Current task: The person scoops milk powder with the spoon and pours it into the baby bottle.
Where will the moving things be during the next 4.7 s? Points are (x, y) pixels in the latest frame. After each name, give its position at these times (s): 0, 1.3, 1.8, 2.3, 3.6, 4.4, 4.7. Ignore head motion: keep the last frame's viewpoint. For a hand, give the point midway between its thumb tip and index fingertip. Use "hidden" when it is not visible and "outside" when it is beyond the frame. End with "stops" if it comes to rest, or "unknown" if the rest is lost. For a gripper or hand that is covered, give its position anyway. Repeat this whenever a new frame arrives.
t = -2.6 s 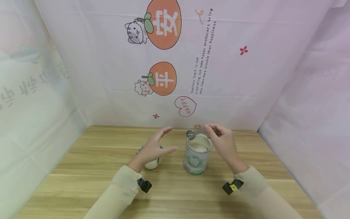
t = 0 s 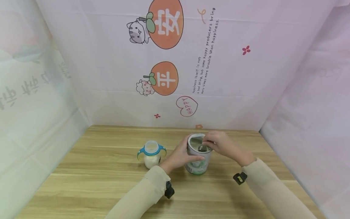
metal spoon: (202, 147) (205, 145) (204, 143) (204, 142) (205, 139) (199, 133) (193, 131)
left hand: (203, 145) (204, 145) (204, 145) (204, 145) (200, 143) (191, 136) (186, 133)
right hand: (206, 144) (211, 137) (215, 135) (215, 135) (218, 132) (211, 127) (206, 126)

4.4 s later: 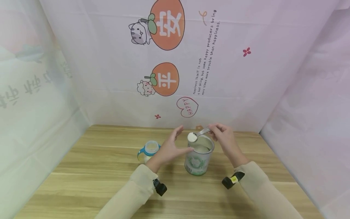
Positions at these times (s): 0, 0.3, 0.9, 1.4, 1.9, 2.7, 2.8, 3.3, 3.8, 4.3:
metal spoon: (199, 134) (193, 132) (180, 131) (169, 133) (161, 136) (158, 141) (158, 142) (156, 146) stops
left hand: (192, 136) (186, 133) (168, 132) (158, 136) (155, 145) (156, 147) stops
right hand: (211, 128) (206, 127) (193, 125) (181, 126) (174, 130) (169, 136) (168, 137) (165, 143) (162, 148) (161, 151)

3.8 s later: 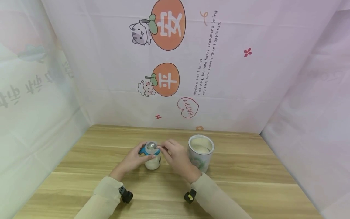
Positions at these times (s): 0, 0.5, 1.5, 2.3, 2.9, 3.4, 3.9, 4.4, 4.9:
metal spoon: (157, 147) (156, 147) (158, 144) (159, 141) (165, 135) (176, 132) (189, 132) (201, 135) (205, 140)
left hand: (157, 148) (156, 148) (156, 148) (157, 148) (158, 141) (163, 139) (175, 138) (188, 140) (199, 146)
right hand: (162, 148) (161, 151) (165, 144) (169, 137) (177, 130) (188, 128) (201, 128) (213, 131) (216, 135)

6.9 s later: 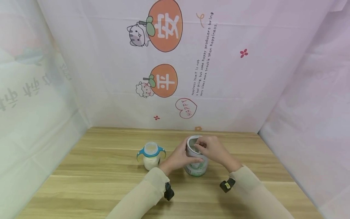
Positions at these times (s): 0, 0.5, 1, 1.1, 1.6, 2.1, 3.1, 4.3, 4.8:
metal spoon: (197, 148) (197, 148) (198, 146) (199, 146) (202, 144) (204, 143) (205, 141) (200, 137) (188, 135)
left hand: (203, 147) (203, 147) (203, 147) (202, 147) (203, 147) (203, 147) (203, 147) (193, 141) (182, 136)
right hand: (199, 147) (198, 145) (202, 140) (203, 139) (210, 136) (215, 137) (218, 134) (213, 130) (201, 128)

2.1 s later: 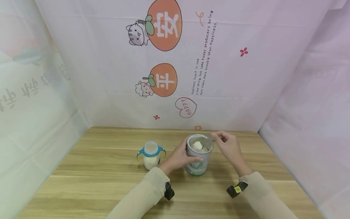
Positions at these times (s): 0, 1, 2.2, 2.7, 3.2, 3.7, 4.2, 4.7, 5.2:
metal spoon: (204, 142) (205, 140) (200, 136) (188, 134) (176, 136) (167, 137) (160, 139) (158, 140) (156, 144)
left hand: (203, 146) (203, 146) (193, 140) (182, 136) (169, 137) (160, 141) (157, 147) (156, 149) (156, 149)
right hand: (215, 136) (218, 134) (213, 129) (201, 127) (189, 129) (180, 129) (172, 132) (169, 134) (165, 138)

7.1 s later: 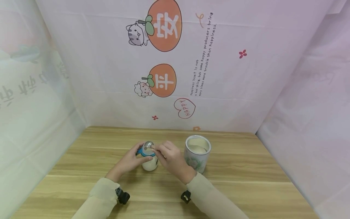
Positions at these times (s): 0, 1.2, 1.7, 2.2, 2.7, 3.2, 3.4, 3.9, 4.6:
metal spoon: (153, 147) (156, 142) (157, 141) (167, 136) (181, 135) (193, 136) (197, 135) (201, 140) (198, 145)
left hand: (153, 149) (154, 150) (154, 147) (156, 143) (162, 140) (173, 139) (177, 140) (189, 145) (199, 147)
right hand: (156, 150) (165, 138) (168, 136) (178, 131) (192, 130) (205, 130) (209, 130) (210, 134) (204, 137)

